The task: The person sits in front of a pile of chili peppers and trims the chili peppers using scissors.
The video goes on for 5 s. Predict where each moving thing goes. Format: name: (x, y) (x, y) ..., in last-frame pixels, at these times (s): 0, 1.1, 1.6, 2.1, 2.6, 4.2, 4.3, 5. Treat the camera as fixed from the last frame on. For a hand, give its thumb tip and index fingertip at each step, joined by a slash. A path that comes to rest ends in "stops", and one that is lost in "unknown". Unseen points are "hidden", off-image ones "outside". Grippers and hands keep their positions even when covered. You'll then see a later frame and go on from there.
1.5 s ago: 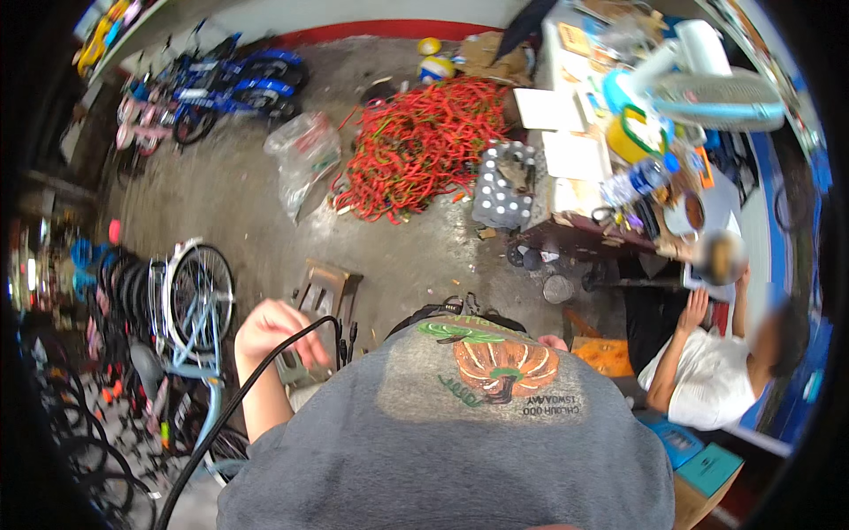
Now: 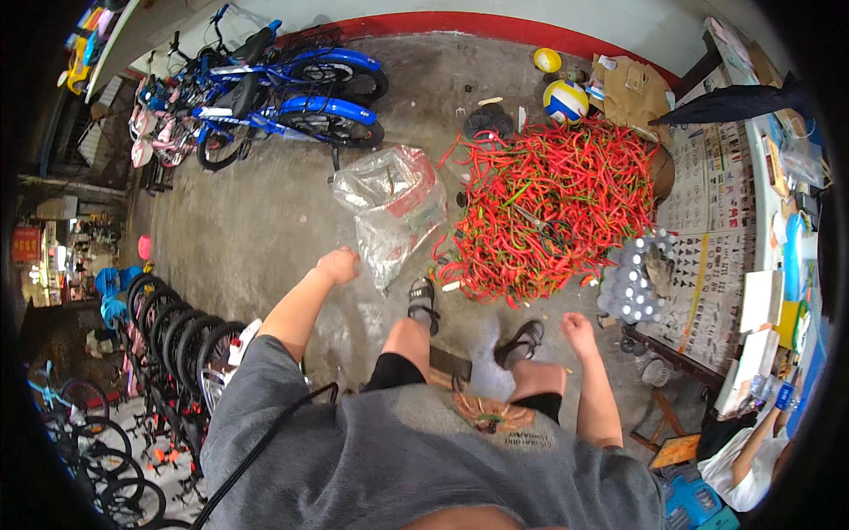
black-handled scissors: (535, 223) (539, 228) (553, 237) (551, 308) (528, 312) (547, 320) (546, 320) (561, 321)
handful of red chili peppers: hidden hidden hidden hidden (499, 256) (520, 248) (519, 250) (523, 240)
left hand: (356, 276)/(357, 263) (400, 267)/(408, 244) (405, 282)/(408, 272) (512, 211)/(502, 215) (501, 254)/(504, 257) (515, 249)/(518, 247) stops
right hand: (563, 322)/(562, 319) (562, 243)/(565, 231) (569, 248)/(571, 227) (539, 310)/(552, 303) (512, 315)/(531, 302) (537, 315)/(546, 309) (535, 315)/(545, 308) (554, 315)/(557, 312)

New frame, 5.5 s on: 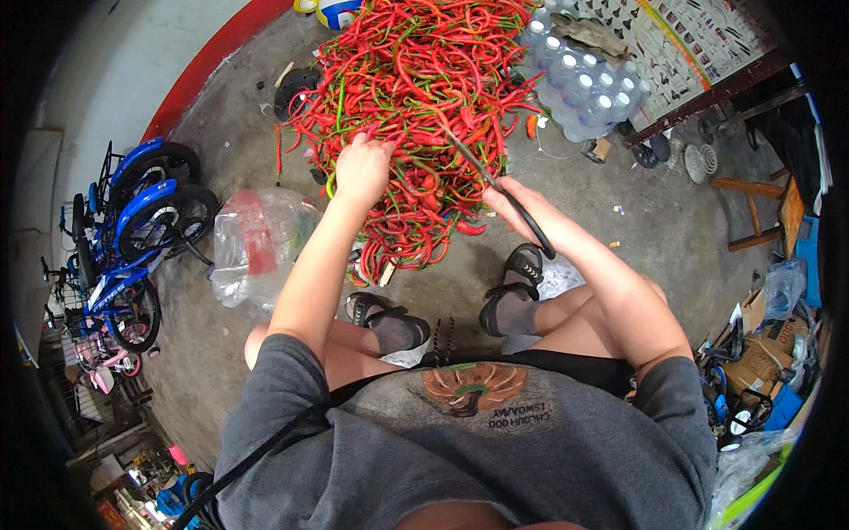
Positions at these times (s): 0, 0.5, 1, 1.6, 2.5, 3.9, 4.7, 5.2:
black-handled scissors: (497, 187) (469, 205) (487, 213) (485, 204) (482, 203) (474, 207) (504, 181) (479, 190)
handful of red chili peppers: (377, 148) (413, 205) (369, 185) (358, 167) (393, 186) (387, 179) (390, 136) (398, 152)
left hand: (381, 159)/(384, 153) (423, 205)/(423, 189) (382, 185)/(377, 179) (371, 174)/(365, 164) (407, 189)/(403, 181) (399, 181)/(401, 183) (407, 139)/(397, 132) (420, 160)/(411, 150)
right hand: (483, 192)/(495, 201) (457, 214)/(469, 215) (477, 223)/(495, 229) (476, 216)/(486, 212) (470, 211)/(487, 213) (468, 216)/(483, 221) (487, 187)/(504, 196) (461, 201)/(482, 200)

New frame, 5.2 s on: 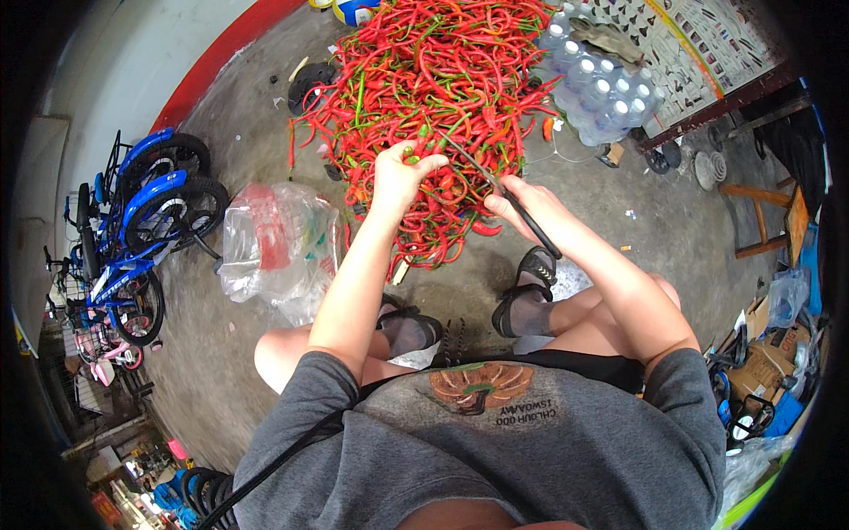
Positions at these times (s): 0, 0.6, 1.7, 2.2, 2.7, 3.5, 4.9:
black-handled scissors: (501, 189) (492, 199) (509, 190) (485, 203) (496, 204) (506, 197) (505, 190)
handful of red chili peppers: (419, 150) (280, 205) hidden hidden hidden hidden hidden
handful of red chili peppers: hidden hidden (411, 140) (411, 167) (437, 179) (371, 150) (388, 126)
left hand: (441, 159)/(432, 148) (285, 181)/(286, 183) (413, 145)/(409, 137) (413, 161)/(420, 170) (448, 176)/(440, 180) (387, 147)/(388, 144) (393, 126)/(390, 121)
right hand: (485, 200)/(503, 200) (478, 209)/(496, 207) (496, 198)/(512, 196) (478, 209)/(489, 224) (489, 209)/(502, 221) (492, 204)/(509, 211) (493, 195)/(508, 207)

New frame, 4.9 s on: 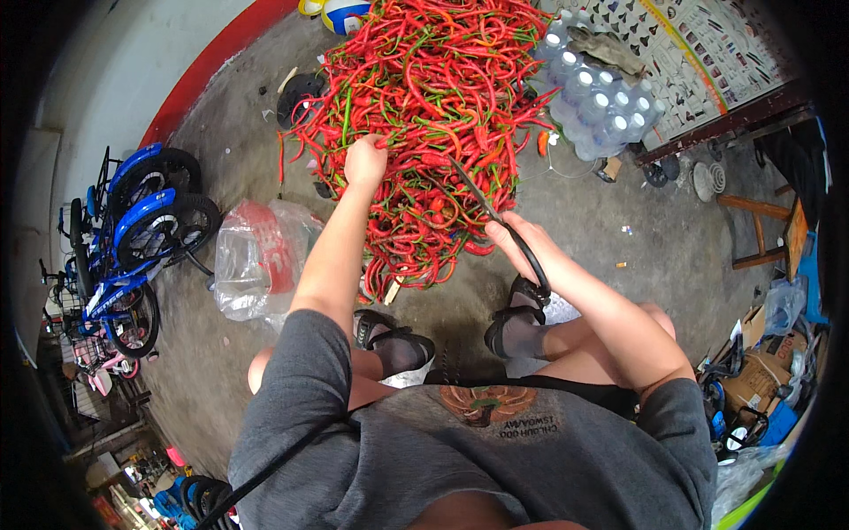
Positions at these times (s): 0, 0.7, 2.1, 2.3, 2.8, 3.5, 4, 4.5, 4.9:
black-handled scissors: (499, 220) (502, 215) (480, 216) (479, 232) (492, 229) (519, 187) (498, 209) (504, 218) (522, 193)
handful of red chili peppers: (379, 143) (367, 151) (329, 209) (351, 232) (388, 190) (448, 149) (403, 185) (405, 175) (415, 130)
left hand: (385, 143)/(382, 137) (379, 158)/(366, 156) (327, 197)/(328, 185) (351, 200)/(365, 200) (407, 190)/(406, 191) (459, 132)/(457, 137) (419, 184)/(421, 184) (417, 183)/(412, 169) (424, 135)/(416, 127)
right hand: (486, 227)/(502, 236) (488, 221)/(504, 232) (469, 227)/(475, 230) (464, 257)/(476, 235) (476, 249)/(498, 239) (505, 198)/(517, 202) (481, 223)/(496, 208) (485, 233)/(504, 227) (508, 204)/(522, 208)

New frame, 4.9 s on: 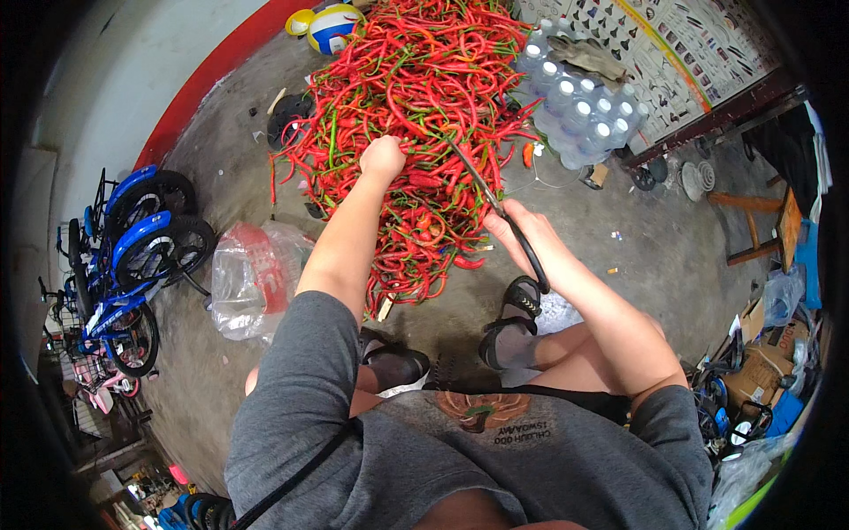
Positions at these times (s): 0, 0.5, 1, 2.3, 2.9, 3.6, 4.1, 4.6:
black-handled scissors: (499, 208) (491, 208) (464, 227) (475, 225) (452, 256) (447, 299) (488, 220) (480, 241)
handful of red chili peppers: (395, 150) (388, 156) (379, 202) hidden hidden hidden hidden hidden
handful of red chili peppers: hidden hidden hidden hidden (357, 234) (380, 280) (405, 191) (387, 226)
left hand: (404, 154)/(396, 147) (408, 162)/(402, 157) (392, 207)/(385, 194) (370, 177)/(369, 188) (354, 227)/(360, 224) (388, 271)/(387, 271) (410, 176)/(405, 185) (390, 209)/(396, 208)
right hand: (485, 220)/(500, 222) (478, 221)/(491, 220) (448, 239)/(469, 239) (463, 238)/(484, 236) (436, 271)/(457, 267) (428, 325)/(456, 301) (479, 233)/(482, 238) (463, 253)/(481, 248)

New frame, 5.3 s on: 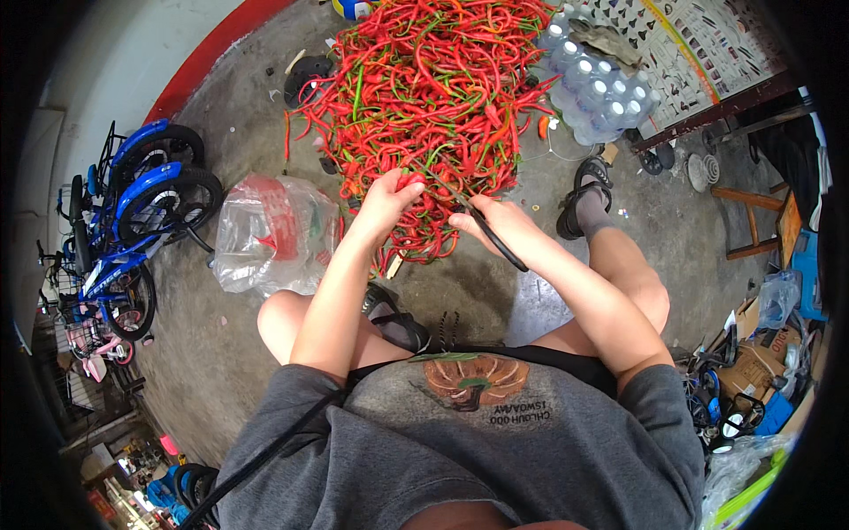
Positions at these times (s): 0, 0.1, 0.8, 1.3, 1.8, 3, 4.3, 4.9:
black-handled scissors: (472, 211) (470, 211) (525, 168) (490, 198) (482, 193) (480, 207) (528, 179) (504, 202)
handful of red chili peppers: (409, 183) (404, 183) (450, 175) (399, 179) (393, 195) (400, 178) (445, 161) (431, 164)
left hand: (421, 183)/(421, 181) (416, 186)/(414, 184) (464, 174)/(452, 168) (412, 175)/(416, 170) (405, 194)/(412, 192) (417, 178)/(415, 180) (448, 134)/(451, 137) (448, 161)/(442, 154)
right hand: (453, 218)/(473, 215) (451, 219)/(471, 212) (517, 165)/(520, 185) (475, 206)/(489, 202) (472, 193)/(478, 211) (463, 226)/(486, 215) (516, 184)/(526, 185) (485, 210)/(506, 215)

